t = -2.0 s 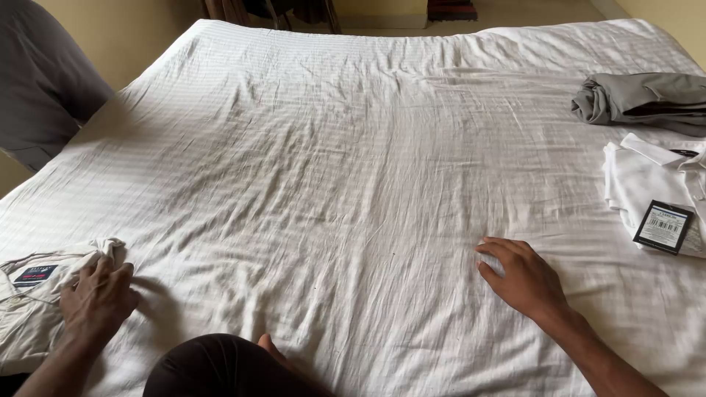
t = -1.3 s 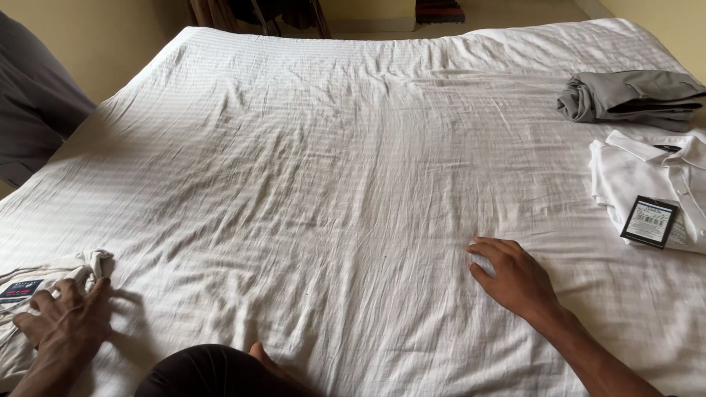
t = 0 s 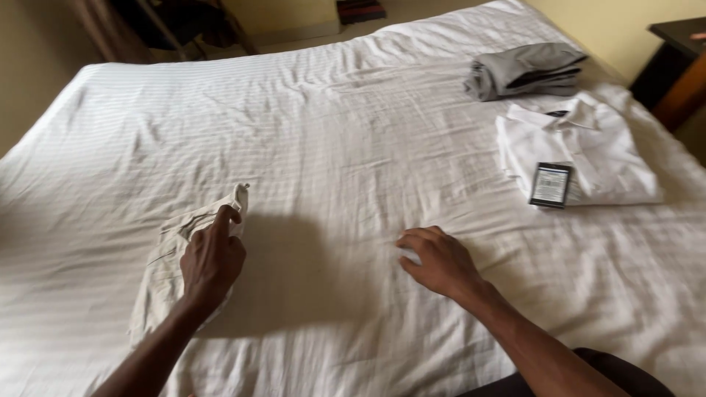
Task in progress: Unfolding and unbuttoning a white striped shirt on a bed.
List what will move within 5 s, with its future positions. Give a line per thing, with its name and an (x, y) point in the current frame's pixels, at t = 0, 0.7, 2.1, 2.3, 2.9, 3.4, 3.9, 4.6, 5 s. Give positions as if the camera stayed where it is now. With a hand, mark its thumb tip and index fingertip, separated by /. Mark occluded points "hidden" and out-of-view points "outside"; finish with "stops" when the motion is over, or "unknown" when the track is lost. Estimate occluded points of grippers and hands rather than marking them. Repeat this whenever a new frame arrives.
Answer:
white striped button-up shirt: (176, 265) (353, 237) (344, 240) (341, 237) (332, 239) (337, 242) (337, 241) (307, 219) (327, 174)
left hand: (232, 241)/(236, 220) (327, 274)/(326, 251) (300, 254)/(294, 260) (298, 252)/(301, 258) (333, 278)/(331, 260) (345, 290)/(345, 280) (341, 286)/(340, 282) (354, 253)/(331, 227) (313, 226)/(288, 189)
right hand: (401, 261)/(402, 245) (402, 235)/(413, 224) (406, 234)/(416, 217) (398, 238)/(401, 226) (354, 276)/(363, 263) (373, 269)/(377, 262) (377, 269)/(372, 253) (379, 225)/(371, 196) (394, 189)/(400, 153)

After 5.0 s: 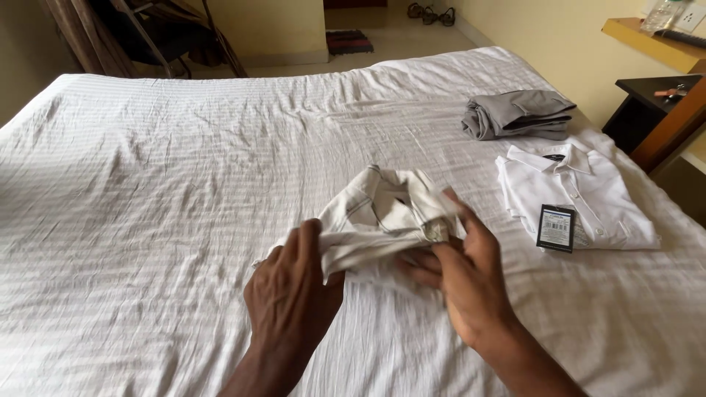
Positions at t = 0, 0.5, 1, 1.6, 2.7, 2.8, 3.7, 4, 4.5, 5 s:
white striped button-up shirt: (386, 229) (404, 187) (359, 163) (366, 286) (358, 292) (358, 293) (335, 243) (369, 257) (374, 274) (342, 301)
left hand: (339, 273)/(315, 234) (292, 225)/(286, 191) (361, 254)/(261, 164) (318, 299)/(322, 284) unknown
right hand: (429, 239)/(431, 201) (397, 220)/(418, 182) (454, 128)/outside (441, 293)/(442, 290) (462, 279)/(445, 264) (468, 276)/(451, 259) (531, 206)/(529, 168) (493, 242)/(513, 212) (531, 221)/(534, 225) (588, 249)/(593, 223)

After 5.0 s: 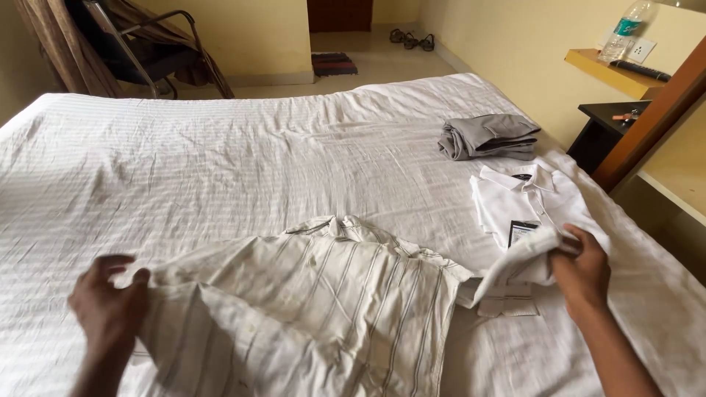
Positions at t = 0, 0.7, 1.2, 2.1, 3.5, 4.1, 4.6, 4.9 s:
white striped button-up shirt: (331, 309) (339, 312) (336, 314) (359, 314) (353, 317) (360, 330) (362, 336) (363, 338)
left hand: (146, 274)/(132, 263) (261, 305)/(269, 289) (286, 306)/(281, 315) (344, 357)/(326, 363) (324, 288)/(315, 275) (351, 315)/(352, 297) (355, 321)/(354, 309) (356, 319)/(355, 308)
right hand: (558, 255)/(562, 231) (430, 300)/(453, 264) (436, 276)/(448, 239) (434, 287)/(443, 264) (379, 319)/(394, 324) (360, 312)/(364, 304) (365, 311)/(364, 299) (366, 309)/(365, 304)

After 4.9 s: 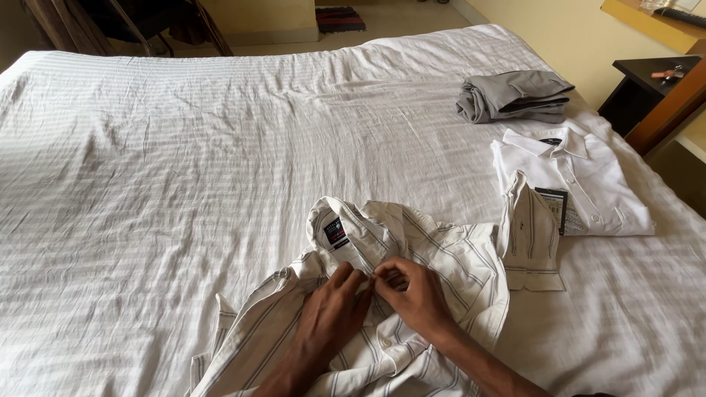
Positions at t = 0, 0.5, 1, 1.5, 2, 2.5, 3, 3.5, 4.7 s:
white striped button-up shirt: (375, 312) (377, 312) (377, 310) (379, 312) (374, 315) (369, 312) (372, 311) (377, 312) (363, 296)
left hand: (368, 294)/(367, 281) (369, 297)/(363, 290) (372, 296)/(362, 290) (365, 309)/(371, 298) (373, 301)/(369, 296) (357, 292)/(363, 278) (365, 275)/(363, 282) (357, 279)/(357, 283) (266, 279)/(237, 240)
right hand: (379, 282)/(378, 276) (375, 277)/(375, 283) (379, 271)/(379, 277) (392, 284)/(387, 280) (379, 298)/(378, 279) (380, 297)/(376, 296) (366, 277)/(376, 276) (410, 269)/(403, 260) (438, 245)/(462, 231)

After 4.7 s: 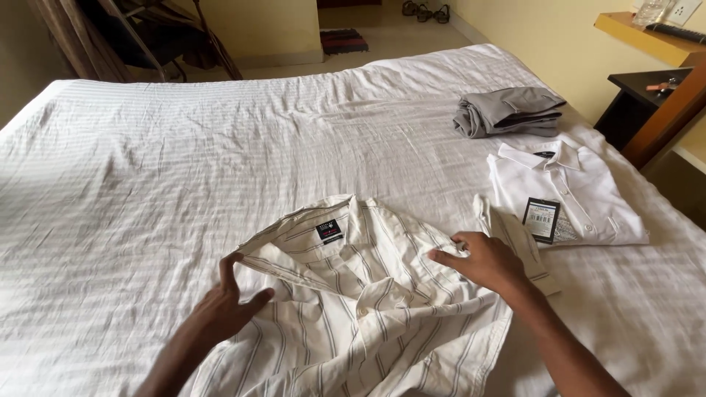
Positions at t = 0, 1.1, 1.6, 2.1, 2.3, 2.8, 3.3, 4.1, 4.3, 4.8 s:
white striped button-up shirt: (364, 309) (373, 242) (373, 242) (373, 242) (373, 242) (380, 256) (394, 247) (383, 273) (380, 275) (363, 265)
folded white polo shirt with tag: (566, 195) (566, 195) (565, 164) (572, 151) (567, 133) (537, 76) (497, 96) (509, 111) stops
left hand: (270, 290)/(242, 253) (316, 289)/(308, 253) unknown
right hand: (433, 256)/(457, 242) (559, 205)/(587, 211) (564, 196)/(559, 209) (568, 176)/(557, 178) (561, 158)/(550, 157) (545, 83)/(535, 82) (508, 113)/(497, 115) (458, 207)/(460, 200) (480, 236)/(485, 226) (458, 282)/(476, 261)

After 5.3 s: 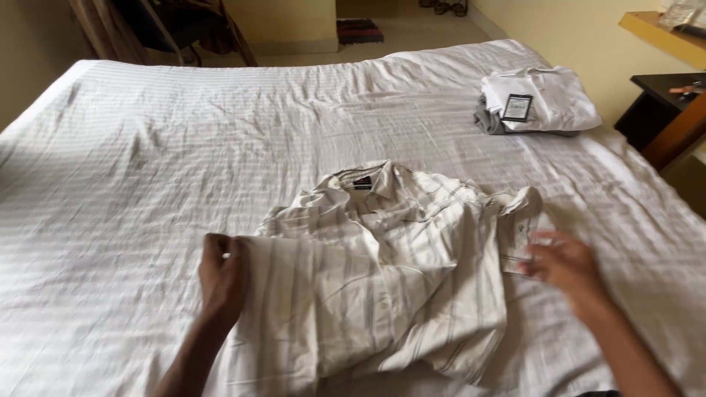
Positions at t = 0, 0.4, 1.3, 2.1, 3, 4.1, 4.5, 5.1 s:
white striped button-up shirt: (370, 276) (355, 281) (366, 276) (377, 284) (369, 284) (377, 275) stops
left hand: (237, 240)/(235, 248) (210, 247)/(207, 257) (238, 257)/(240, 277) (255, 276)/(206, 245) (274, 277)/(254, 242) (347, 323)/(350, 308) (343, 303)/(337, 310) (347, 311)/(345, 298)
right hand: (532, 248)/(532, 243) (463, 301)/(485, 315) (482, 259)/(508, 221) (498, 240)/(512, 211) (460, 254)/(459, 240) (370, 296)/(370, 288) (372, 304)/(374, 301) (358, 306)/(366, 307)

